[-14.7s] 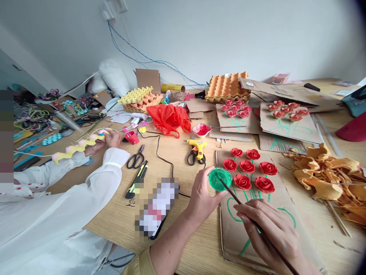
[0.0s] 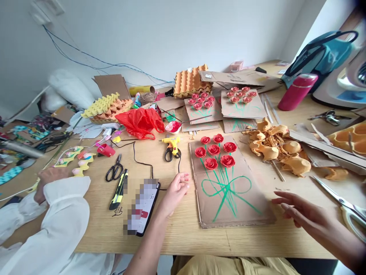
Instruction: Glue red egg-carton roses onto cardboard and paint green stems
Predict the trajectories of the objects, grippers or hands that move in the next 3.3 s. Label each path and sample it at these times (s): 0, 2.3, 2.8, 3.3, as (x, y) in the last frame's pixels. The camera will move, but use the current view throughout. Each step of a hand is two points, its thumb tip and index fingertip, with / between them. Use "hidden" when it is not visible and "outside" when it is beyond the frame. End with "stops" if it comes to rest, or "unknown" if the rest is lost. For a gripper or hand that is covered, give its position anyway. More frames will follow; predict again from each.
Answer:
cardboard with red roses and green bow: (224, 181) (211, 162) (174, 163) (191, 150)
left hand: (192, 183)/(190, 176) (187, 171)/(186, 164) (152, 179)/(145, 171) (169, 164)/(166, 157)
right hand: (285, 206)/(267, 190) (255, 174)/(243, 177) (217, 185)/(208, 188) (221, 171)/(217, 174)

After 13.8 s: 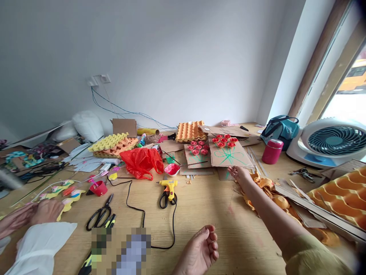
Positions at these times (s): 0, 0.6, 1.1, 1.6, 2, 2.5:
left hand: (209, 229)/(211, 229) (208, 229)/(210, 229) (208, 229)/(210, 230) (209, 231)/(211, 230) (214, 230)/(217, 231) (212, 236)/(216, 238)

